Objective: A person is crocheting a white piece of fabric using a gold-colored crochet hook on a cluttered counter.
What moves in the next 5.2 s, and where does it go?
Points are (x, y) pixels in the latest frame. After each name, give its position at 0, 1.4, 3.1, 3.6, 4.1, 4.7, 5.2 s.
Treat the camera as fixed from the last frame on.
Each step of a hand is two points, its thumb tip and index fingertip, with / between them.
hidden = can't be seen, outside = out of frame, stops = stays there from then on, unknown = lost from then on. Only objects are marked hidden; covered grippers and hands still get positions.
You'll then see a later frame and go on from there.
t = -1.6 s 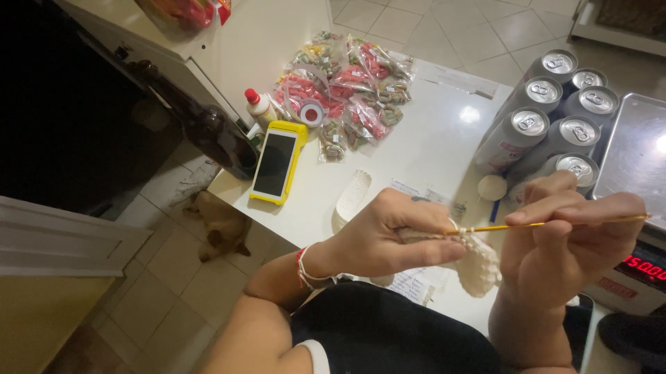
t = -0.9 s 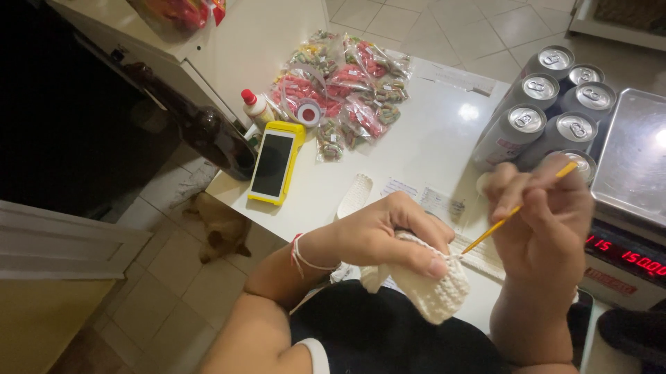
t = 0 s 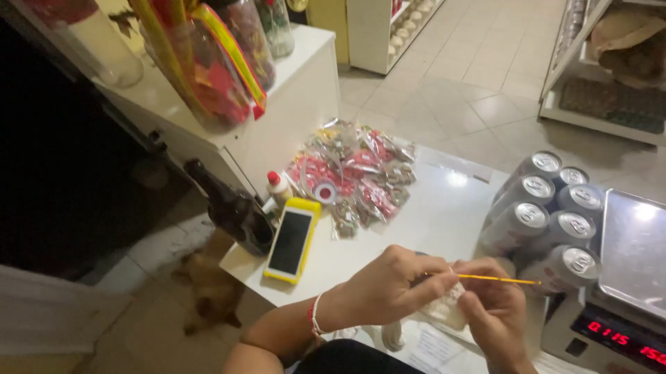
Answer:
gold crochet hook: (482, 277) (473, 224) hidden (594, 153) (503, 194) (502, 180) (484, 191)
white crocheted fabric strip: (445, 305) (414, 249) (488, 188) (506, 233) (462, 251) (458, 217) (457, 234)
left hand: (451, 280)/(442, 293) (429, 211)/(424, 233) (359, 198)/(367, 197) (389, 241)/(420, 221) (440, 242)/(446, 232) (437, 210)/(431, 214) (442, 198)/(441, 208)
right hand: (467, 295)/(457, 276) (458, 231)/(439, 196) unknown

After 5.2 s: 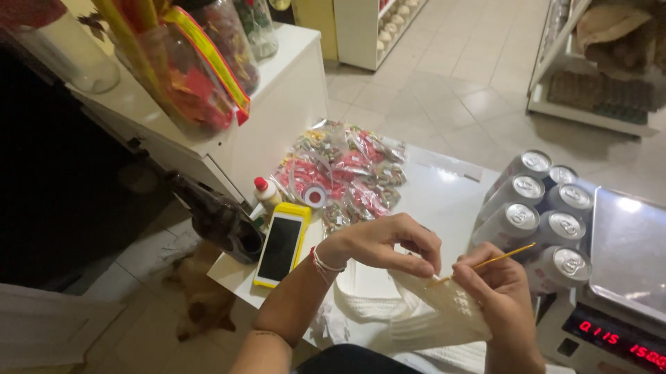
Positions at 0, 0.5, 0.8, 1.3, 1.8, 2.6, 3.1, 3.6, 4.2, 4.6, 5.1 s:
gold crochet hook: (483, 264) (477, 266) (484, 267) (481, 266) (480, 277) (526, 270) (558, 274) (590, 332) (515, 303) (576, 317) (522, 294)
white crocheted fabric strip: (445, 312) (449, 316) (444, 309) (448, 314) (456, 334) (485, 308) (482, 318) (483, 318) (484, 313) (496, 320) (491, 324)
left hand: (432, 273)/(431, 280) (444, 257)/(446, 262) (441, 250)/(440, 254) (443, 282)/(438, 279) (443, 342)/(428, 323) (466, 283)/(477, 271) (473, 295)/(495, 288) (482, 301)/(494, 290) (484, 294)/(496, 276) (486, 308)/(493, 292) (483, 310)/(486, 298)
right hand: (457, 267)/(466, 276) (457, 267)/(458, 277) (456, 271)/(453, 279) (459, 273)/(455, 272) (462, 283)/(464, 282) (522, 263)/(495, 264) (558, 268)/(573, 264) (568, 322)/(602, 324) (514, 311)/(520, 319) (573, 315)/(600, 318) (528, 288)/(546, 293)

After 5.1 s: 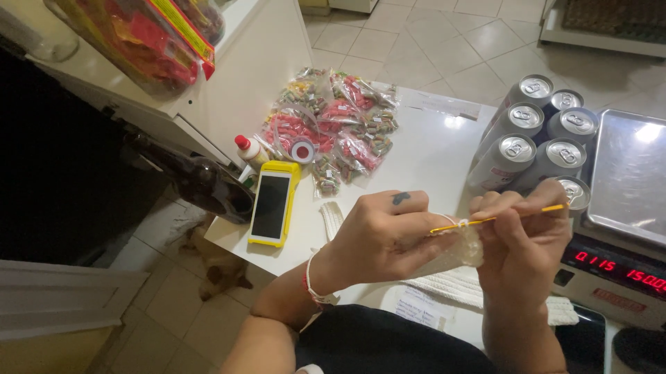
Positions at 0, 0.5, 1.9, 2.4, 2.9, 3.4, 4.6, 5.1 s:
gold crochet hook: (495, 218) (459, 225) (514, 236) (495, 220) (531, 253) (451, 221) (505, 231) (469, 248)
white crocheted fabric strip: (458, 251) (442, 256) (407, 302) (434, 269) (430, 261) (434, 260) (449, 252) (441, 272)
left hand: (450, 237)/(454, 226) (453, 228)/(459, 205) (430, 284)/(432, 284) (445, 257)/(428, 256) (443, 242)/(443, 234) (447, 233)/(453, 220) (446, 243)/(448, 230) (447, 248)/(463, 218)
right hand: (502, 211)/(521, 215) (465, 249)/(487, 272) (519, 227)/(530, 223) (498, 214)/(510, 216) (531, 246)/(568, 257) (459, 248)/(478, 267) (510, 228)/(530, 231) (482, 264)/(494, 274)

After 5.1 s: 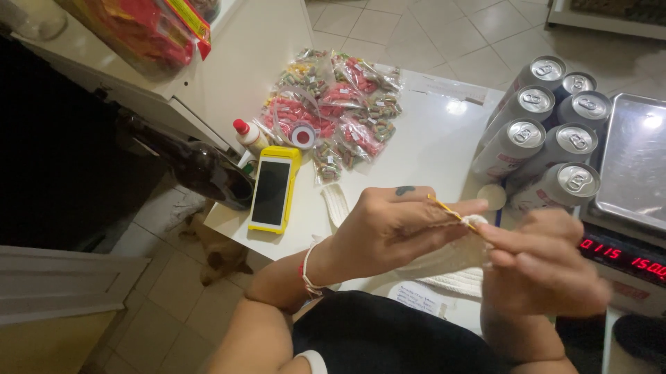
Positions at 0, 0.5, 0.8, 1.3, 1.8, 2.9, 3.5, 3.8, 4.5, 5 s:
gold crochet hook: (481, 234) (542, 218) (512, 211) (493, 203) (548, 213) (547, 224) (491, 226) (470, 223) (542, 226) (503, 212)
white crocheted fabric strip: (453, 258) (437, 284) (415, 285) (455, 254) (468, 242) (482, 243) (476, 244) (474, 253) (441, 280) (432, 272)
left hand: (459, 233)/(478, 202) (451, 265)/(454, 264) (440, 270)/(427, 272) (458, 239)/(450, 239) (449, 231)/(448, 219) (450, 230)/(461, 218) (453, 205)/(438, 206) (455, 234)/(471, 203) (441, 276)/(448, 271) (434, 269)/(441, 264)
right hand: (494, 250)/(505, 260) (546, 217)/(560, 210) (520, 198)/(532, 198) (507, 195)/(499, 203) (550, 203)/(577, 203) (558, 218)/(575, 220) (533, 240)/(544, 236) (495, 246)/(510, 253) (554, 228)/(560, 217) (515, 201)/(516, 205)

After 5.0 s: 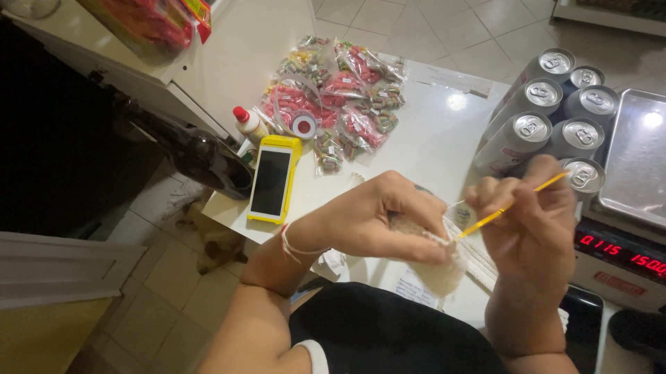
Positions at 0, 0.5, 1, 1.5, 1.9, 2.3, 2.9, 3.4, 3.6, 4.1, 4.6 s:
gold crochet hook: (511, 206) (541, 214) (471, 219) (548, 220) (519, 202) (475, 215) (549, 216) (526, 184) (503, 179) (539, 207) (467, 209)
white crocheted fabric strip: (439, 266) (475, 243) (461, 234) (489, 235) (486, 237) (467, 233) (468, 251) (437, 245) (454, 225) (461, 210) (462, 200)
left hand: (442, 263)/(448, 258) (455, 233)/(453, 223) (456, 210)/(441, 209) (460, 227)/(464, 217) (457, 221)/(463, 213) (460, 198)/(446, 195) (461, 246)/(468, 239) (444, 231)/(449, 233) (454, 217)/(460, 216) (459, 203)/(461, 193) (455, 188)/(452, 183)
right hand: (524, 195)/(525, 199) (545, 206)/(553, 205) (502, 244)/(488, 231) (558, 216)/(575, 216) (531, 188)/(545, 201) (486, 245)/(516, 264) (560, 216)/(572, 206) (540, 174)/(541, 178) (518, 169)/(521, 176) (559, 199)/(605, 205) (479, 237)/(483, 245)

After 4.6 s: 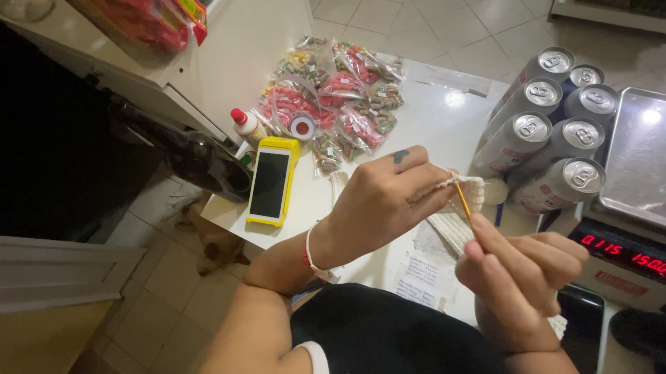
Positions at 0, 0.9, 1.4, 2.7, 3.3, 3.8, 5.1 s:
gold crochet hook: (467, 211) (540, 194) (469, 214) (485, 193) (531, 196) (486, 221) (515, 196)
white crocheted fabric strip: (462, 202) (460, 222) (459, 218) (450, 236) (468, 232) (460, 228) (462, 214)
left hand: (454, 189)/(452, 184) (453, 213)/(459, 208) (456, 192)/(450, 191) (456, 231)/(454, 228) (449, 226)/(440, 217) (443, 211)/(434, 204) (450, 209)/(453, 200)
right hand: (479, 239)/(483, 247) (553, 186)/(562, 193) (498, 231)/(522, 253) (497, 183)/(499, 190) (538, 190)/(528, 188) (517, 222)/(513, 220) (526, 190)/(544, 196)

